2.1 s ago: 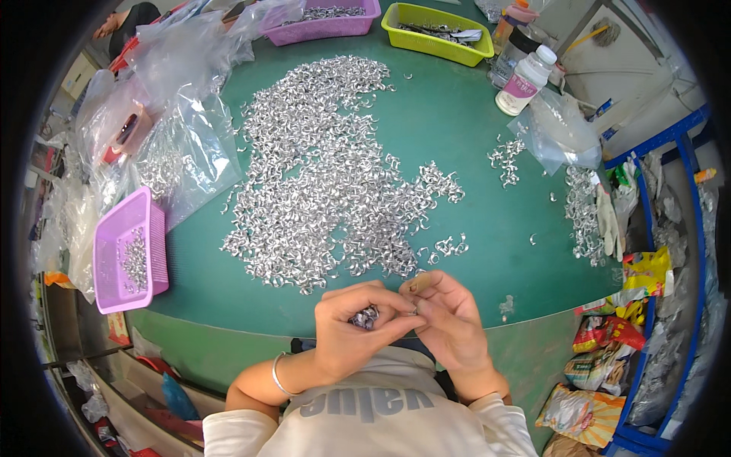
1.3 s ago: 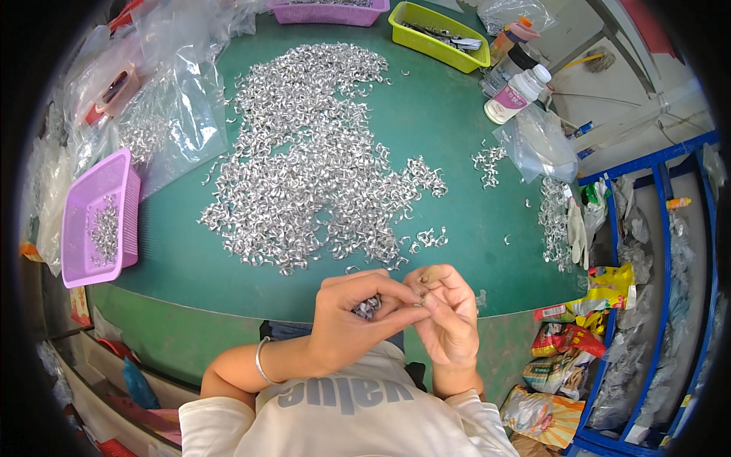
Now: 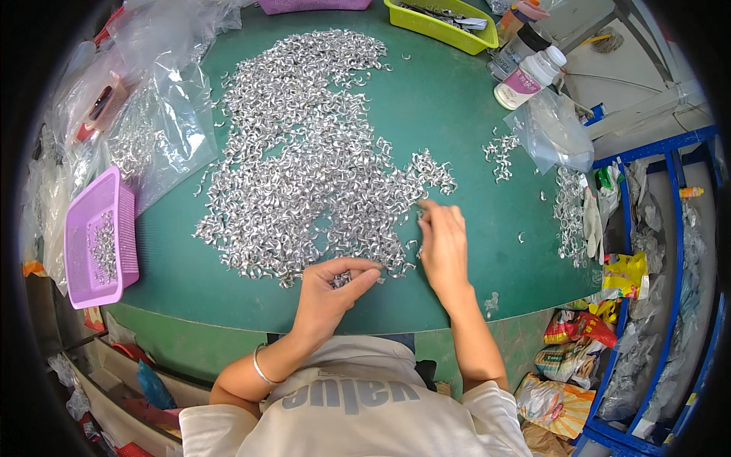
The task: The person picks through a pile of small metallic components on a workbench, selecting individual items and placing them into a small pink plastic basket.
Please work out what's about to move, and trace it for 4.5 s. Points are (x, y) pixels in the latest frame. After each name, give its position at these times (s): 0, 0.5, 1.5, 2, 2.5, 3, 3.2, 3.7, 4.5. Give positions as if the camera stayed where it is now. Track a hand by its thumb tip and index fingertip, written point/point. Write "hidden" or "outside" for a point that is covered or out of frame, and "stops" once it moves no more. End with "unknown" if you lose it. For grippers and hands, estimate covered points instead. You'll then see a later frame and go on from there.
handful of small silver metal components: (340, 279) (361, 282) (355, 308) (353, 321) (357, 324) (358, 319) (357, 319) (356, 328) (354, 334)
small curved silver metal piece: hidden (406, 278) (404, 304) (405, 308) (408, 311) (409, 310) (410, 309) (408, 312) (406, 315)
left hand: (373, 275)/(377, 269) (390, 277)/(394, 275) (391, 304)/(397, 290) (392, 316)/(398, 300) (395, 318)/(403, 302) (398, 315)/(402, 299) (398, 314)/(401, 298) (397, 321)/(397, 307) (400, 327)/(396, 312)
right hand: (427, 223)/(424, 208) (416, 268)/(404, 264) (407, 308)/(412, 296) (409, 310)/(410, 298) (412, 310)/(414, 299) (409, 319)/(416, 303) (406, 317)/(415, 300) (405, 321)/(412, 302) (405, 319)/(400, 308)

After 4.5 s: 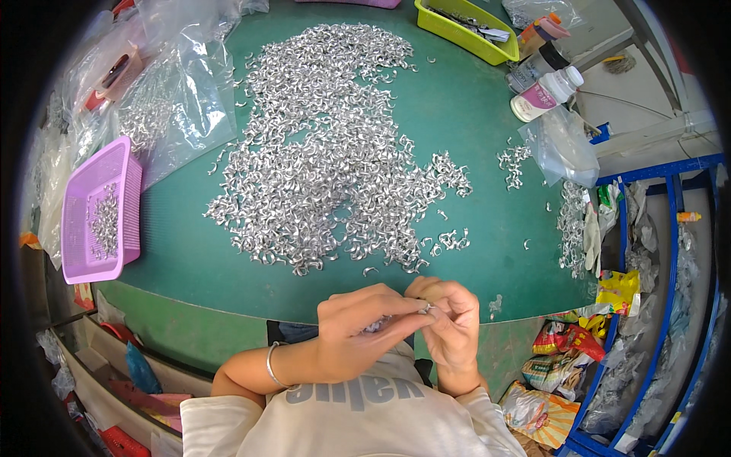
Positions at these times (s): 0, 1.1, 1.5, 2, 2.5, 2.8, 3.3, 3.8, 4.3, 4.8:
handful of small silver metal components: (375, 324) (366, 301) (368, 292) (365, 284) (363, 284) (361, 280) (370, 285) (377, 307) stops
small curved silver metal piece: (426, 308) (416, 291) (418, 287) (410, 280) (403, 280) (404, 278) (414, 282) (426, 297) stops
left hand: (419, 320)/(419, 304) (405, 297)/(405, 286) (404, 291)/(404, 282) (399, 282)/(401, 275) (393, 277)/(399, 272) (389, 277)/(396, 268) (404, 282)/(409, 271) (413, 302)/(418, 289) (417, 306)/(420, 297) (422, 306)/(420, 296)
right hand: (425, 312)/(421, 301) (415, 298)/(415, 286) (417, 290)/(417, 282) (411, 283)/(412, 273) (405, 286)/(407, 273) (409, 283)/(408, 271) (419, 286)/(417, 274) (427, 301)/(425, 287) (425, 300)/(421, 287) (432, 297)/(421, 287)

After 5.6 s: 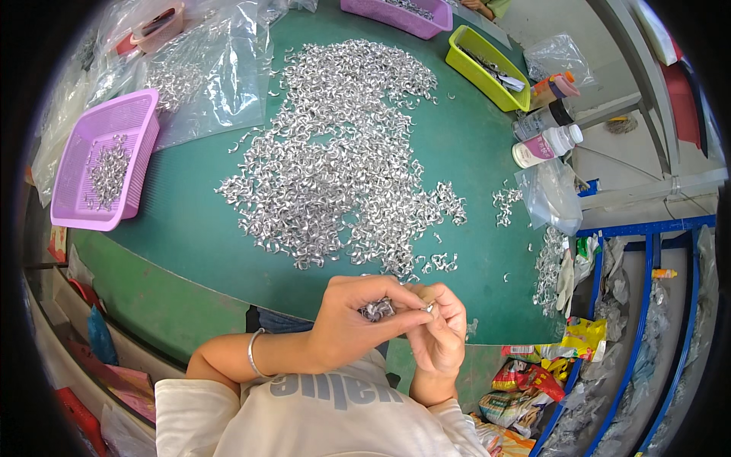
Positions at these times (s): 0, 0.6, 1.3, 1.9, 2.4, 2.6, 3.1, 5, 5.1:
handful of small silver metal components: (378, 310) (357, 289) (362, 296) (362, 314) (193, 219) (73, 185) hidden (373, 241) (373, 241)
small curved silver metal piece: (429, 307) (402, 296) (409, 301) (412, 312) hidden hidden hidden hidden hidden
left hand: (420, 315)/(419, 307) (391, 289)/(394, 284) (394, 302)/(400, 293) (399, 317)/(403, 309) (215, 202)/(213, 196) (90, 157)/(86, 155) (367, 260)/(369, 268) (406, 250)/(410, 240) (406, 250)/(411, 240)
right hand: (435, 310)/(419, 302) (412, 300)/(412, 289) (401, 306)/(420, 292) (405, 318)/(415, 302) (423, 286)/(435, 268) (389, 289)/(411, 253) (435, 241)/(441, 232) (414, 254)/(422, 239) (414, 254)/(422, 239)

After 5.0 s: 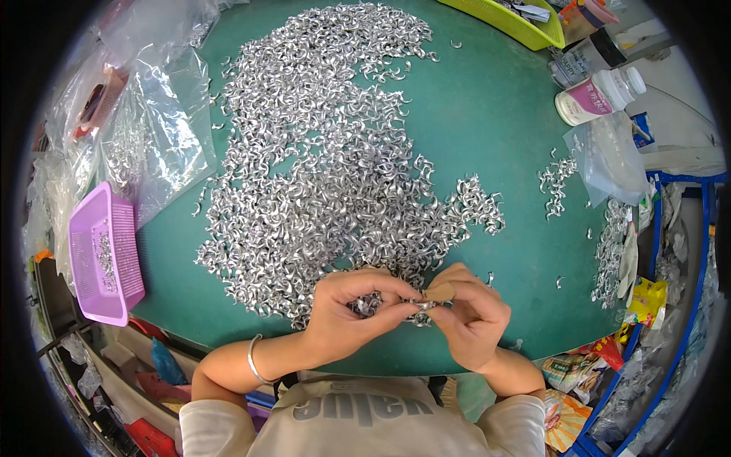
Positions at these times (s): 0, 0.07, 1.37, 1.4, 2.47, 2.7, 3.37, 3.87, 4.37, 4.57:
handful of small silver metal components: (364, 304) (364, 304) (239, 303) (270, 308) (355, 297) (352, 296) (348, 307) (346, 314) stops
small curved silver metal piece: hidden hidden hidden hidden (411, 287) (407, 285) (408, 295) (408, 303) stops
left hand: (410, 307)/(415, 294) (410, 308)/(415, 295) (269, 296)/(272, 285) (296, 304)/(299, 292) (401, 294)/(404, 276) (399, 295)/(401, 282) (399, 304)/(401, 290) (397, 311)/(403, 298) (398, 316)/(404, 304) (398, 315)/(403, 304)
right hand: (422, 310)/(431, 291) (422, 311)/(430, 292) (471, 230)/(471, 215) (464, 223)/(465, 208) (415, 282)/(420, 280) (416, 286)/(415, 273) (413, 299)/(409, 284) (412, 302)/(411, 286) (409, 305)/(403, 289) (409, 306)/(403, 289)

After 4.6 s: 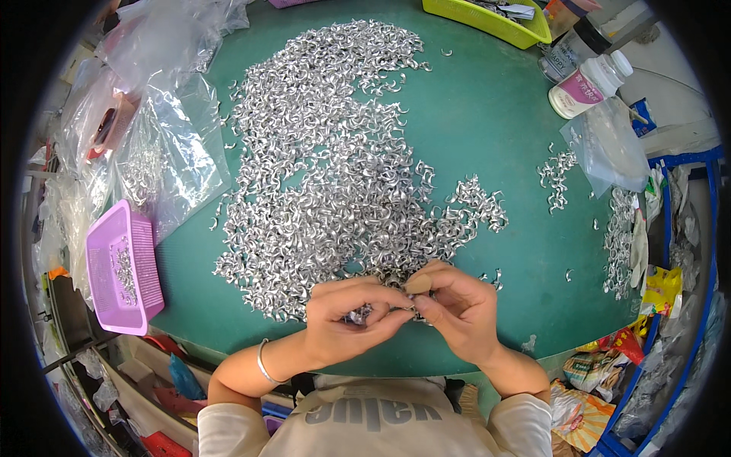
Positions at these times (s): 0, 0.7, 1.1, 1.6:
handful of small silver metal components: (358, 315) (356, 309) (364, 277) (114, 292)
left hand: (406, 312)/(409, 300) (404, 304)/(404, 294) (399, 271)/(397, 263) (115, 270)/(113, 265)
right hand: (416, 303)/(409, 287) (422, 292)/(418, 269) (417, 266)/(421, 228) (412, 255)/(415, 218)

